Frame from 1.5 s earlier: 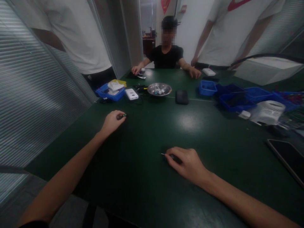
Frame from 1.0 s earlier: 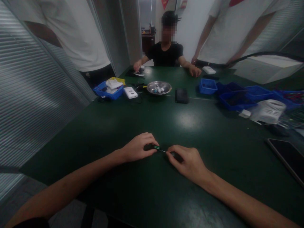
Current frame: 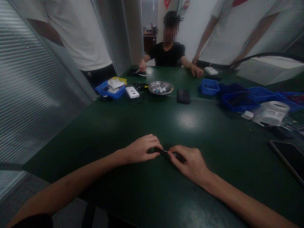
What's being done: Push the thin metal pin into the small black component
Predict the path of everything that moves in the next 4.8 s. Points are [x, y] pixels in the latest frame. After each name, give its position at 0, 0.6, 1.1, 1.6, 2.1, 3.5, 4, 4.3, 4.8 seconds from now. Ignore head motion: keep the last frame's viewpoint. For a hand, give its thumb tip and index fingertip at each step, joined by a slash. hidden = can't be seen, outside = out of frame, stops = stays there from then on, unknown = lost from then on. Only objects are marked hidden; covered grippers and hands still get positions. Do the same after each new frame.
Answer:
small black component: [156, 150] [115, 115] stops
left hand: [158, 156]/[164, 153] [117, 117]/[120, 114] [108, 116]/[106, 115] [114, 114]/[113, 111] [116, 115]/[115, 112] [115, 114]/[116, 114] [115, 114]/[116, 114] [116, 115]/[117, 115] [116, 115]/[116, 113]

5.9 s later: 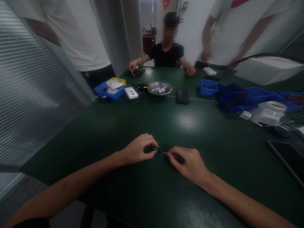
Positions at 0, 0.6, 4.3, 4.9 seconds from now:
small black component: [153, 148] [154, 150] [118, 119] [118, 119]

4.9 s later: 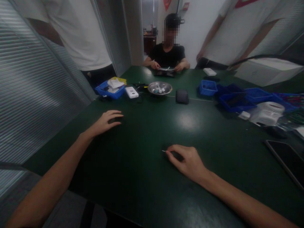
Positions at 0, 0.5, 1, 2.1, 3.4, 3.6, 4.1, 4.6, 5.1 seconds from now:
small black component: [118, 118] [118, 118] [118, 118] [118, 118] [155, 147] [154, 148] [156, 149] [157, 149] [152, 149]
left hand: [120, 123]/[124, 117] [117, 116]/[118, 115] [116, 114]/[116, 112] [119, 118]/[120, 115] [160, 152]/[163, 149] [158, 153]/[162, 150] [160, 154]/[163, 152] [161, 155]/[164, 152] [149, 150]/[158, 150]

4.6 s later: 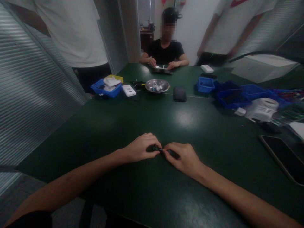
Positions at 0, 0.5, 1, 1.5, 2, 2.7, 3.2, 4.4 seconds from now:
small black component: [154, 148] [149, 148] [111, 112] [109, 112] stops
left hand: [158, 154]/[162, 151] [146, 149]/[156, 149] [111, 115]/[114, 111] [104, 115]/[102, 114] [107, 111]/[106, 108] [111, 112]/[109, 109] [111, 111]/[110, 110] [110, 112]/[110, 111]

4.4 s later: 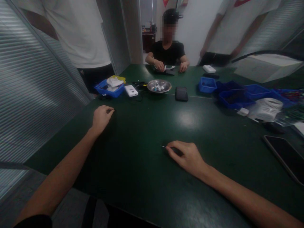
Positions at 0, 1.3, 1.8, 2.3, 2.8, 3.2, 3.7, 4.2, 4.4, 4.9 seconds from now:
small black component: [112, 111] [153, 144] [154, 145] [152, 145] [150, 148] [121, 115] [115, 113] stops
left hand: [113, 111]/[114, 110] [158, 150]/[160, 147] [159, 151]/[161, 148] [157, 151]/[160, 148] [151, 153]/[157, 152] [120, 117]/[125, 115] [108, 115]/[107, 111] [107, 110]/[109, 109] [108, 111]/[107, 110] [109, 110]/[109, 108]

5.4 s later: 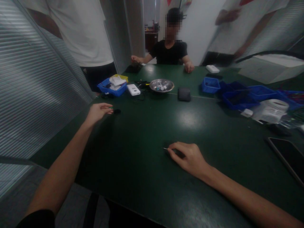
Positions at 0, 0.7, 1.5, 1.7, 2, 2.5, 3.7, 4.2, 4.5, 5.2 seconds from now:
small black component: [117, 112] [117, 112] [117, 112] [117, 112] [118, 110] [148, 129] [153, 141] [137, 124] [130, 116] [112, 109]
thin metal pin: [166, 149] [166, 148] [166, 149] [166, 149] [165, 149] [165, 146] [164, 144] [167, 140] [167, 142] [167, 143]
left hand: [113, 110]/[113, 107] [118, 112]/[117, 109] [117, 110]/[117, 109] [116, 109]/[118, 109] [117, 110]/[118, 110] [145, 131]/[150, 130] [156, 147]/[159, 142] [151, 152]/[159, 152] [129, 119]/[132, 115] [109, 109]/[110, 107]
right hand: [171, 151]/[169, 152] [171, 151]/[169, 152] [171, 151]/[169, 152] [171, 151]/[169, 152] [170, 150]/[168, 152] [169, 148]/[167, 149] [168, 146]/[167, 147] [171, 142]/[168, 143] [172, 145]/[169, 145] [171, 145]/[169, 146]

